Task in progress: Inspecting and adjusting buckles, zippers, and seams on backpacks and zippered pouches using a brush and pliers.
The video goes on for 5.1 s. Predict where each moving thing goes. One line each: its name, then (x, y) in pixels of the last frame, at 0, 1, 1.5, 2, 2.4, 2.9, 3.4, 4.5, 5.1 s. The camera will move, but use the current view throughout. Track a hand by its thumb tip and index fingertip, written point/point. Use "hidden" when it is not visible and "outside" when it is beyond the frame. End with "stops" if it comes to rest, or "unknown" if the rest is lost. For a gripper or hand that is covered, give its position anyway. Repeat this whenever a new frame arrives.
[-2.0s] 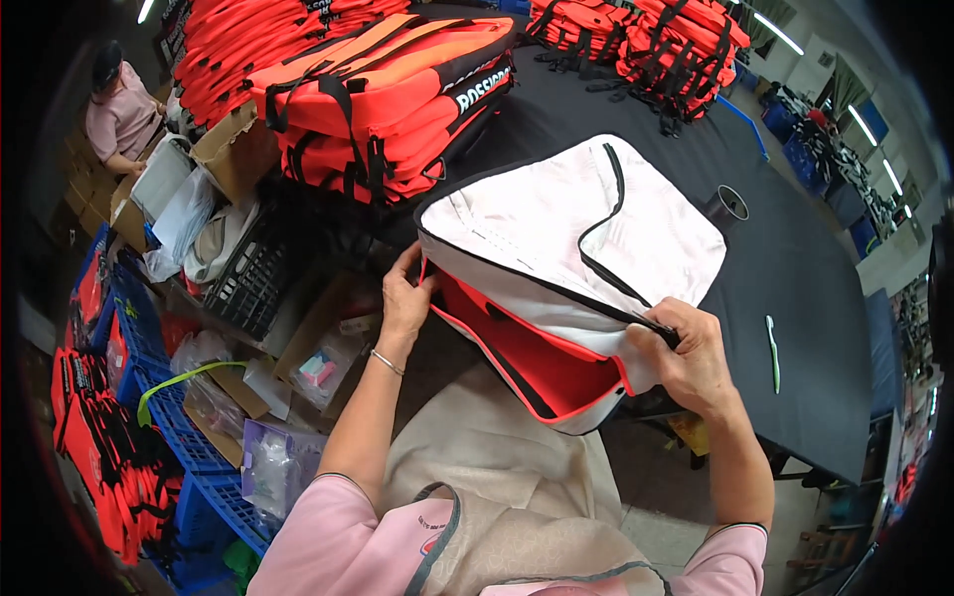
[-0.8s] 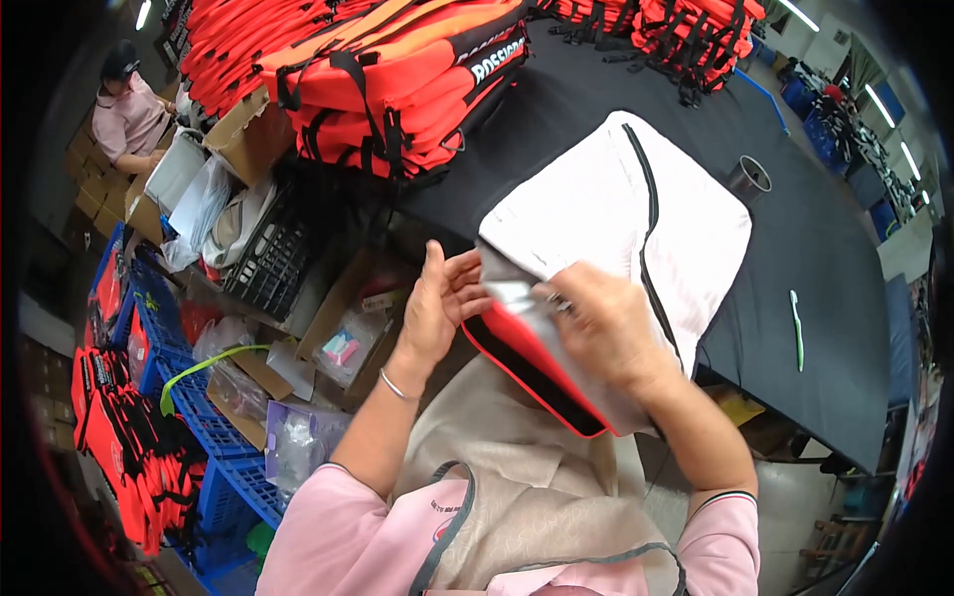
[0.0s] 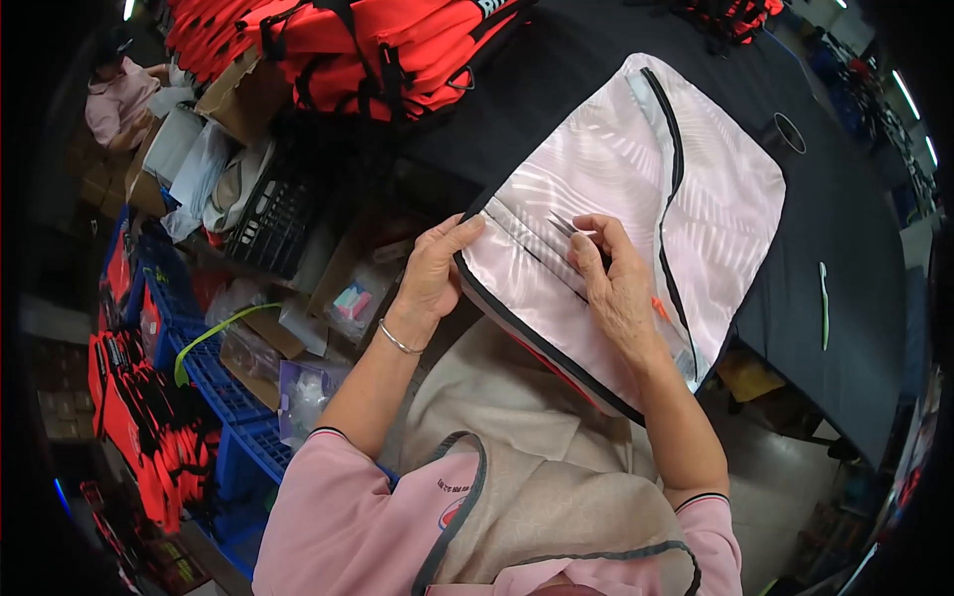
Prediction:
pink-lined inside-out bag: (634, 231) (610, 220) (612, 223) (608, 224) (608, 225) (606, 226) (613, 237) stops
thread snips with orange cord: (584, 238) (519, 217) (525, 203) (520, 227) (514, 226) (510, 227) (519, 187) (563, 294) (564, 297)
left hand: (475, 216)/(489, 215) (480, 236)/(498, 237) (480, 242)/(497, 240) (480, 242)/(498, 236) (480, 245)/(497, 239) (480, 246)/(499, 243) (511, 303)/(485, 279) (533, 298)/(536, 263) (532, 299)/(535, 268)
right hand: (575, 237)/(578, 228) (524, 232)/(536, 216) (523, 211)/(524, 202) (526, 237)/(538, 224) (522, 234)/(535, 224) (519, 231)/(535, 224) (493, 199)/(515, 175) (564, 307)/(581, 290) (568, 309)/(587, 292)

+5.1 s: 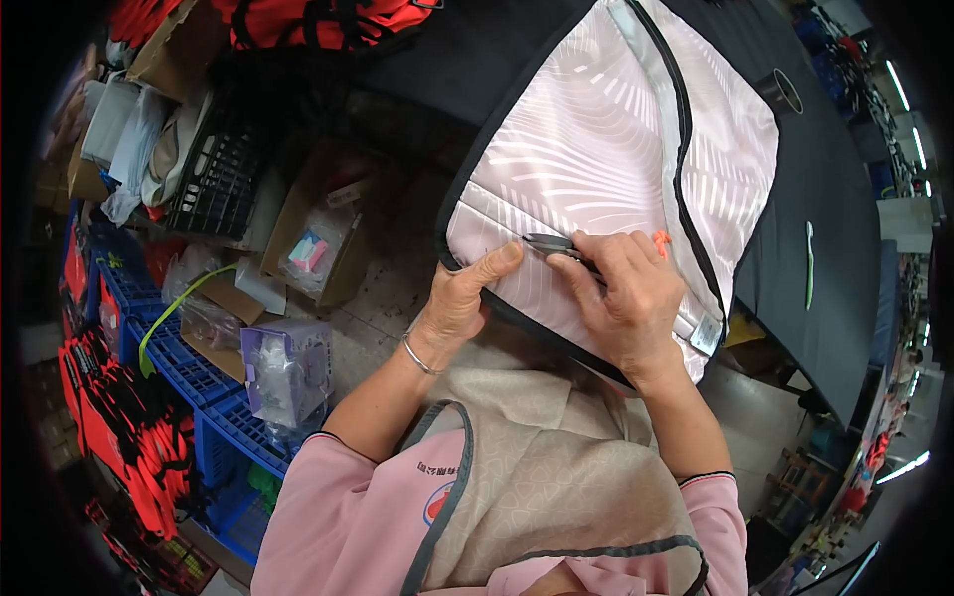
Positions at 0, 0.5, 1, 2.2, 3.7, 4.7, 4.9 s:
pink-lined inside-out bag: (617, 182) (614, 184) (615, 203) (614, 177) (607, 187) (603, 189) (592, 174)
thread snips with orange cord: (558, 247) (559, 243) (569, 211) (613, 274) (648, 248) (622, 235) (593, 189)
left hand: (519, 248)/(518, 211) (524, 249)/(523, 205) (523, 297)/(498, 257) (566, 275)/(578, 253) (557, 272)/(570, 249) (550, 266)/(562, 245) (512, 235)/(517, 214)
right hand: (563, 261)/(585, 243) (558, 257)/(581, 244) (552, 210)/(568, 197) (610, 287)/(638, 276) (627, 247)/(648, 236) (580, 249)/(615, 222) (563, 201)/(594, 185)

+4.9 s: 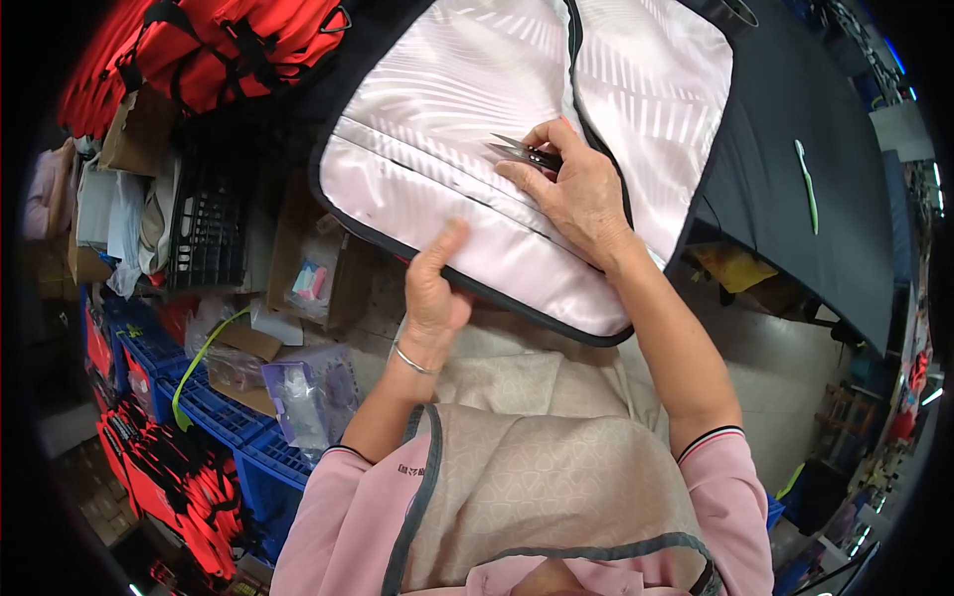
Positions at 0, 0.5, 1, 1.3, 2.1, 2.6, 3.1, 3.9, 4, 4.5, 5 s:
thread snips with orange cord: (532, 156) (526, 169) (559, 244) (560, 242) (562, 198) (575, 232) (556, 241) (557, 213) (564, 208) (542, 216) (568, 258)
left hand: (459, 224)/(468, 202) (506, 254)/(490, 224) (507, 251)/(504, 225) (509, 250)/(508, 228) (506, 254)/(505, 233) (502, 252)/(506, 229) (502, 251)/(501, 229) (489, 243)/(496, 229) (489, 248)/(492, 233) (527, 281)/(516, 260) (515, 262)/(512, 241)
right hand: (502, 177)/(534, 153) (505, 180)/(532, 156) (553, 258)/(578, 242) (553, 254)/(579, 238) (555, 198)/(580, 185) (551, 243)/(581, 219) (547, 253)/(573, 244) (541, 223)/(563, 207) (552, 215)/(567, 204) (539, 224)/(552, 209) (559, 269)/(590, 261)

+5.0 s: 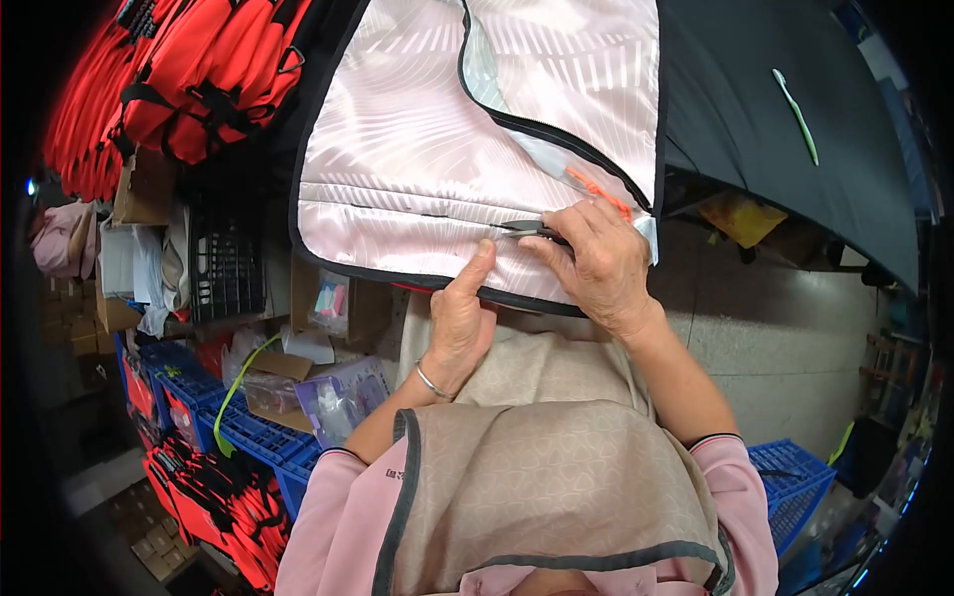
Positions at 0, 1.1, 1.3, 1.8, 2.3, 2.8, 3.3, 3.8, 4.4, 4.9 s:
pink-lined inside-out bag: (480, 137) (488, 139) (494, 132) (494, 134) (492, 135) (489, 135) (490, 78) (476, 85) (477, 95) (482, 101)
thread snips with orange cord: (534, 231) (563, 189) (591, 184) (620, 234) (609, 221) (621, 225) (698, 138) (770, 109) (781, 111) (781, 111)
left hand: (486, 244)/(485, 226) (536, 270)/(541, 265) (548, 260)/(545, 243) (549, 259)/(561, 234) (548, 258)/(565, 241) (544, 257)/(556, 236) (471, 231)/(471, 216) (436, 287)/(434, 239) (438, 232)/(470, 203) (498, 168)/(478, 152)
right hand: (527, 243)/(557, 230) (539, 188)/(554, 190) (563, 187)/(574, 188) (598, 255)/(629, 240) (590, 243)/(617, 230) (602, 234)/(619, 235) (687, 143)/(671, 160) (762, 109)/(768, 97) (715, 202)/(711, 192) (619, 281)/(625, 264)

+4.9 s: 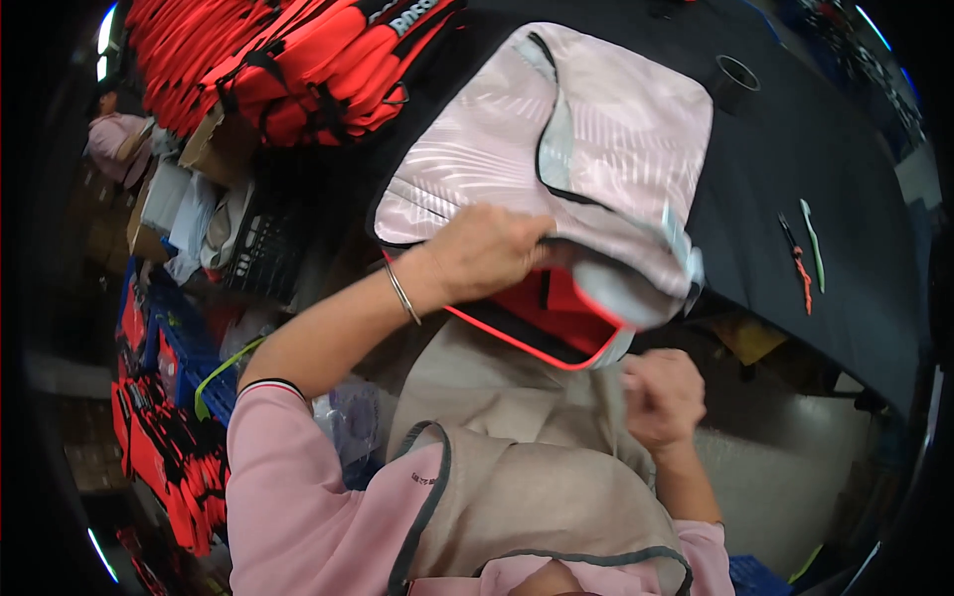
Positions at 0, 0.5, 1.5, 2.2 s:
pink-lined inside-out bag: (552, 194) (619, 135) (572, 164) (561, 162)
left hand: (551, 254)/(538, 236) (596, 4)/outside (579, 339)/(600, 281) (601, 138)/(592, 121)
right hand: (624, 365)/(632, 351) (719, 269)/(726, 282) (662, 294)/(663, 287) (636, 268)/(663, 240)

